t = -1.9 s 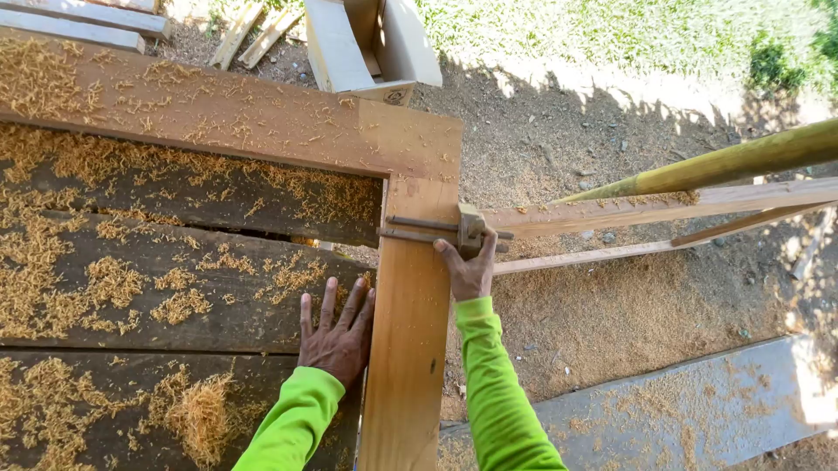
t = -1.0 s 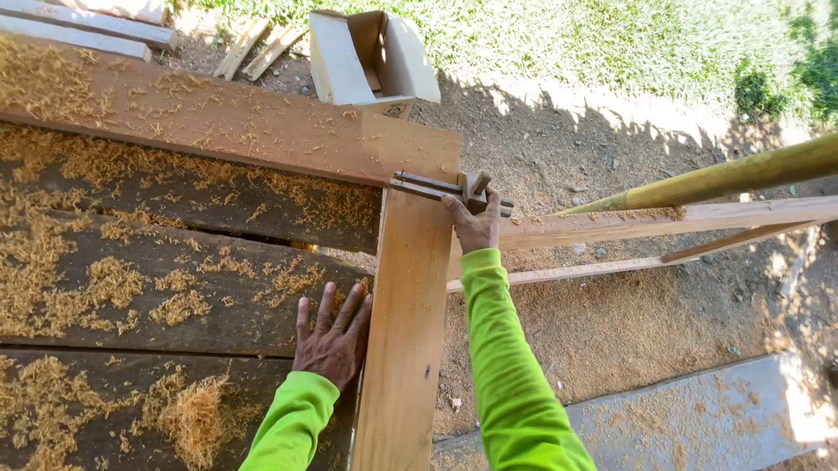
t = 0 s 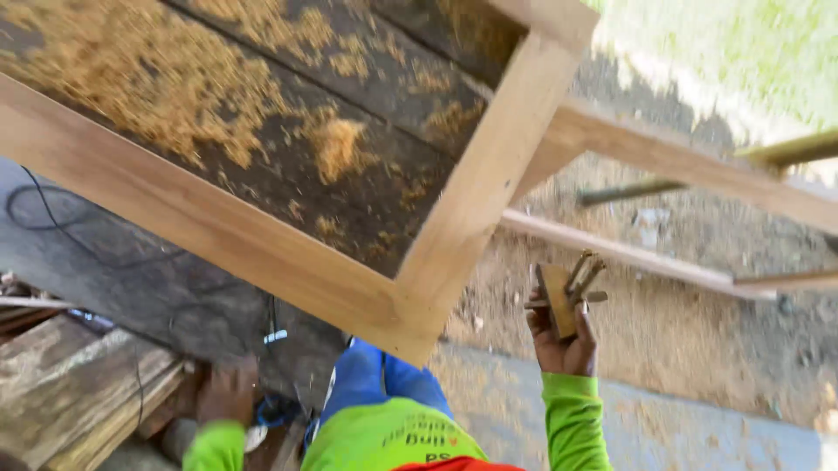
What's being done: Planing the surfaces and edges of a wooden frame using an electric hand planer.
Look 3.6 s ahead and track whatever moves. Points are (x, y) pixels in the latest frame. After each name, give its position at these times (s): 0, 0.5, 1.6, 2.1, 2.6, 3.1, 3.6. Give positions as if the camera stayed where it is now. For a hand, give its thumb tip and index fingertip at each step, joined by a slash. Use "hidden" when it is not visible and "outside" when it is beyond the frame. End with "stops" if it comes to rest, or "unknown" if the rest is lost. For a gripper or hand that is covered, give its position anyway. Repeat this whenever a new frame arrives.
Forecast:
wooden marking gauge: (563, 298) (485, 332) (430, 348) (395, 320) (387, 310) (407, 324) (411, 322)
right hand: (581, 303)/(556, 277) (500, 336)/(496, 317) (417, 340)/(423, 385) (392, 304)/(401, 348) (390, 288)/(395, 335) (408, 303)/(413, 350) (410, 298)/(415, 347)

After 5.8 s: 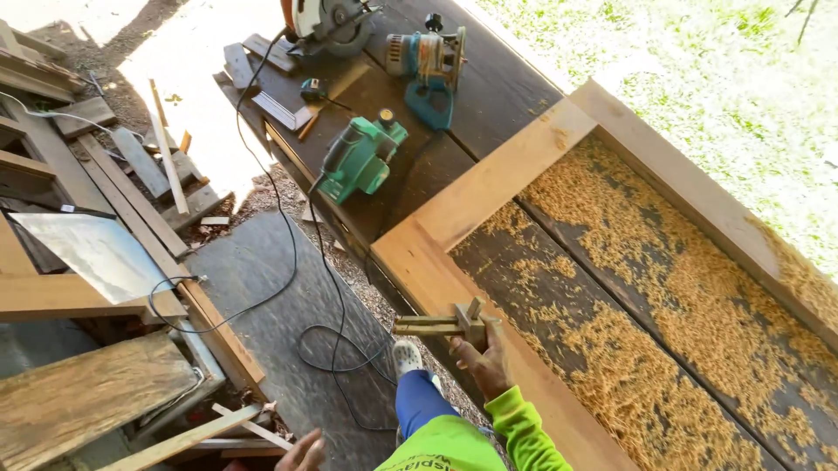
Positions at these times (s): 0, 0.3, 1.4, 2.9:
wooden marking gauge: (458, 326) (390, 199) outside hidden
rectangular wooden frame: (504, 307) (504, 307) (656, 203) (622, 306)
left hand: (320, 426)/(318, 418) (357, 283)/(351, 262) (327, 30)/(333, 33) (389, 219)/(365, 201)
right hand: (457, 339)/(464, 317) (418, 282)/(422, 253) (407, 221)/(425, 224) outside

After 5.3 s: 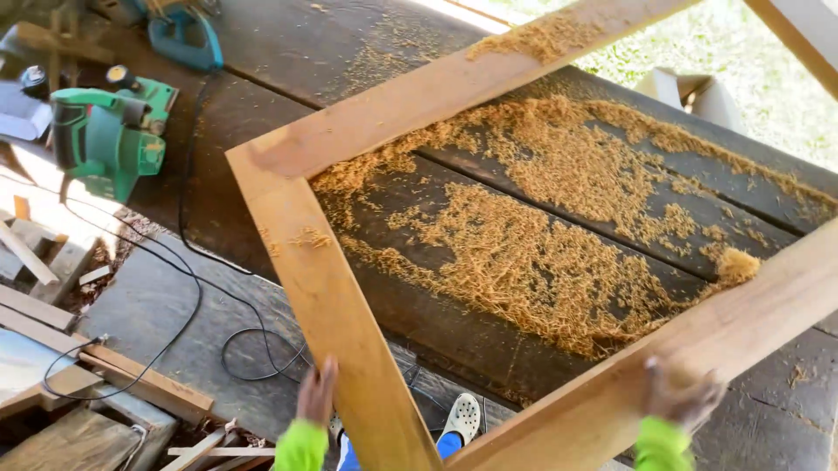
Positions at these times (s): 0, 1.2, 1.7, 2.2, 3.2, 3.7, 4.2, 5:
rectangular wooden frame: (563, 222) (533, 293) (563, 286) (581, 270) (592, 247) (575, 239) (524, 260) (577, 250)
left hand: (330, 363)/(335, 358) (241, 346)/(228, 339) unknown

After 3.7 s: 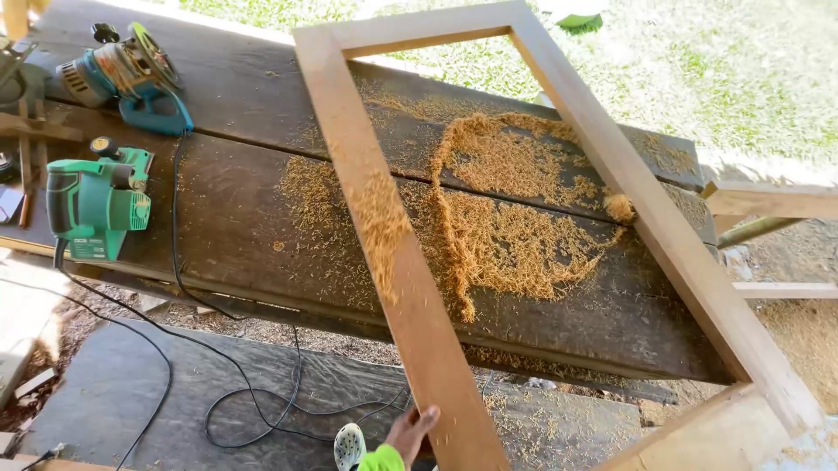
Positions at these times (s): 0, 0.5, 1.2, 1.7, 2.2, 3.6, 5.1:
rectangular wooden frame: (511, 216) (479, 246) (514, 228) (507, 204) (500, 181) (490, 403) (490, 403)
green electric hand planer: (98, 200) (98, 200) (98, 200) (98, 200) (98, 200) (416, 400) outside
left hand: (435, 409)/(438, 402) (414, 415)/(419, 414) outside (387, 390)/(388, 390) (128, 256)/(109, 254) outside outside

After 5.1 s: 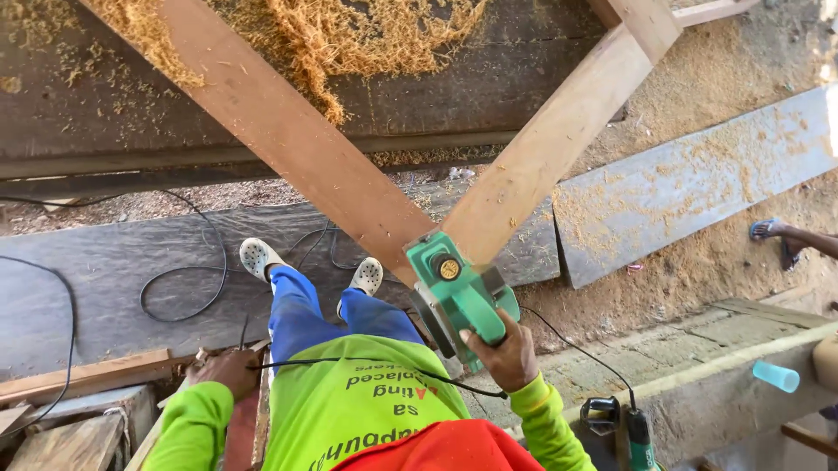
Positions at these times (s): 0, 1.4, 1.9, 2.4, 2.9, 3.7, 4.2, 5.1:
green electric hand planer: (461, 298) (333, 195) (225, 99) (172, 61) outside outside outside outside
left hand: (260, 372)/(258, 362) (221, 318)/(227, 313) (128, 183)/(122, 160) outside outside outside outside outside
right hand: (464, 334)/(477, 327) (303, 207)/(330, 192) (159, 85)/(205, 81) (166, 90)/(205, 76) outside outside outside outside

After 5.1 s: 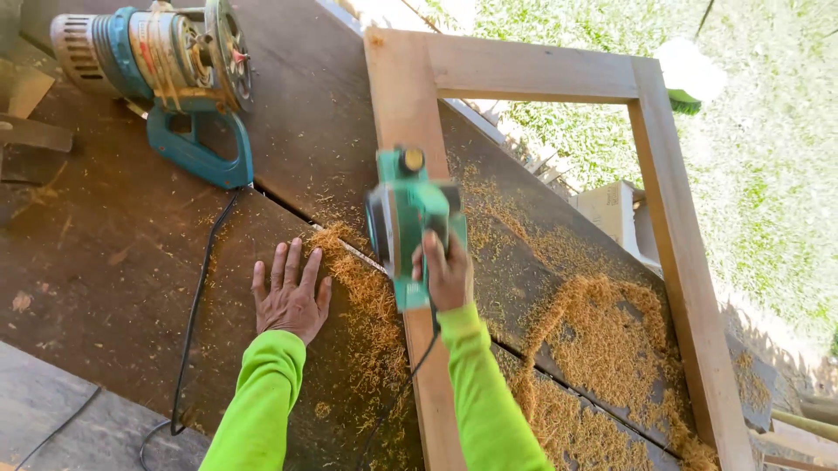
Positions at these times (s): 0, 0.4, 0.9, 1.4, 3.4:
green electric hand planer: (415, 225) (440, 372) (429, 400) (478, 414) (352, 146)
left hand: (326, 279)/(316, 246) (398, 241)/(402, 215) (444, 241)/(445, 223) (464, 264)/(474, 239) outside
right hand: (430, 234)/(420, 229) (450, 417)/(440, 396) (446, 444)/(435, 421) (505, 458)/(489, 433) (360, 139)/(357, 152)

